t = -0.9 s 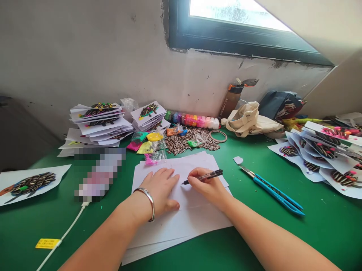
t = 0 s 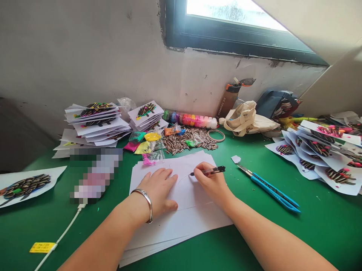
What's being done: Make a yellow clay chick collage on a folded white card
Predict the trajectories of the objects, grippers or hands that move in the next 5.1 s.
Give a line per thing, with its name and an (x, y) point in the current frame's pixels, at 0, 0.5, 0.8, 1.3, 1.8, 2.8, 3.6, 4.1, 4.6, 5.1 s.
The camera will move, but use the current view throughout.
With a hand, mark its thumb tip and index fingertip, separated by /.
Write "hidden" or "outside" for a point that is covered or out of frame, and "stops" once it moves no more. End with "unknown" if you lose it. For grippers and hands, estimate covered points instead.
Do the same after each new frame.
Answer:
black pen: (208, 171) (218, 166) (222, 164) (207, 182) (205, 181) (222, 162) (212, 172) (202, 182) stops
right hand: (197, 171)/(197, 177) (208, 168)/(208, 174) (214, 170)/(214, 174) (195, 186)/(192, 189) (194, 185)/(192, 190) (216, 170)/(215, 174) (200, 172)/(195, 176) (187, 184)/(184, 186) (187, 185)/(184, 188) (187, 189)/(182, 191)

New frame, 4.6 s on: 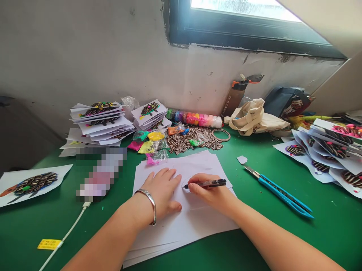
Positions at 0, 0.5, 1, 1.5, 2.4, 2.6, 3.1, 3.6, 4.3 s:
black pen: (206, 184) (206, 186) (207, 186) (210, 183) (208, 183) (221, 171) (232, 191) (225, 196) (226, 195)
right hand: (191, 186)/(188, 189) (191, 190)/(186, 192) (195, 189)/(193, 195) (197, 186)/(194, 192) (193, 188)/(189, 189) (207, 170)/(202, 174) (215, 188)/(213, 196) (208, 194)/(203, 196) (211, 193)/(207, 199)

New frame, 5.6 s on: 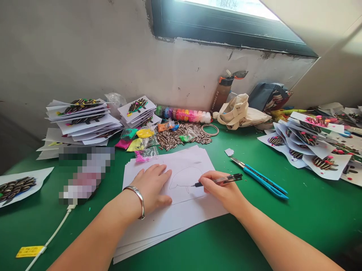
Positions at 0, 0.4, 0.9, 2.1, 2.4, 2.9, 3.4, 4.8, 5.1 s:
black pen: (218, 181) (222, 180) (222, 180) (222, 179) (222, 180) (224, 178) (224, 179) (214, 159) (214, 159)
right hand: (204, 180)/(203, 188) (207, 179)/(209, 188) (207, 180)/(208, 188) (207, 180)/(208, 188) (208, 182)/(210, 190) (209, 179)/(213, 188) (209, 180)/(212, 189) (194, 170)/(181, 169) (190, 174)/(180, 173)

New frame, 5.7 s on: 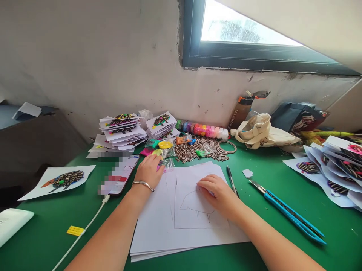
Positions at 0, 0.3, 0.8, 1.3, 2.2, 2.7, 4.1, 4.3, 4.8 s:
bag of bright yellow clay: (165, 145) (165, 145) (164, 145) (166, 143) (199, 188) (196, 178) (200, 177) (197, 178) (198, 180)
left hand: (162, 165)/(162, 157) (165, 166)/(164, 161) (163, 164)/(163, 161) (160, 158)/(162, 151) (198, 180)/(191, 189) (193, 174)/(192, 180) (202, 184)/(200, 191) (199, 182)/(199, 187) (199, 183)/(198, 190)
right hand: (204, 189)/(196, 190) (205, 188)/(196, 189) (173, 148)/(168, 146) (167, 143)/(167, 143) (206, 174)/(205, 181) (193, 189)/(190, 184) (200, 181)/(196, 188) (200, 183)/(194, 182) (198, 185)/(195, 187)

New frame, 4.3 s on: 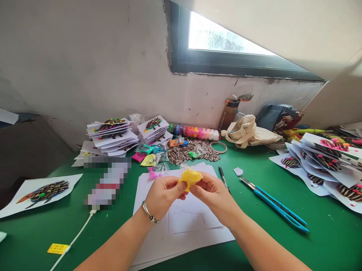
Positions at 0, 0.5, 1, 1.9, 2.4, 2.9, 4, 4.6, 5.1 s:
bag of bright yellow clay: (190, 179) (191, 182) (192, 187) (190, 190) (190, 193) (190, 200) (186, 191) stops
left hand: (192, 182)/(192, 188) (191, 184)/(191, 191) (194, 189)/(195, 196) (190, 190)/(183, 201) (189, 191)/(185, 203) (193, 195)/(187, 203) (186, 184)/(185, 190) stops
right hand: (192, 184)/(187, 183) (190, 186)/(188, 188) (193, 190)/(191, 192) (195, 192)/(191, 194) (193, 196)/(188, 185) (198, 203)/(195, 189) (192, 194)/(190, 180) (194, 194)/(191, 183) (194, 192)/(190, 178)

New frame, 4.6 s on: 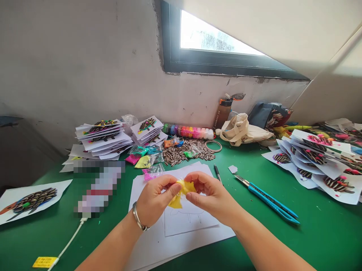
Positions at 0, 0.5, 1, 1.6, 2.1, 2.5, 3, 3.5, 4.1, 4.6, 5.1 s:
bag of bright yellow clay: (181, 192) (181, 191) (181, 191) (183, 196) (187, 200) (182, 194) (183, 197) (184, 200) (185, 199) (184, 194) (182, 200)
left hand: (181, 185)/(181, 190) (182, 184)/(181, 190) (181, 182)/(180, 190) (184, 187)/(183, 195) (189, 189)/(187, 200) (181, 179)/(183, 195) (182, 179)/(181, 196) (186, 181)/(182, 198) stops
right hand: (189, 195)/(186, 184) (189, 193)/(184, 179) (187, 195)/(187, 190) (187, 187)/(188, 190) (191, 188)/(193, 191) (190, 185)/(182, 182) (187, 203)/(182, 193) (191, 211)/(186, 202) (192, 208)/(191, 200) (191, 198)/(188, 185) (192, 208)/(183, 201)

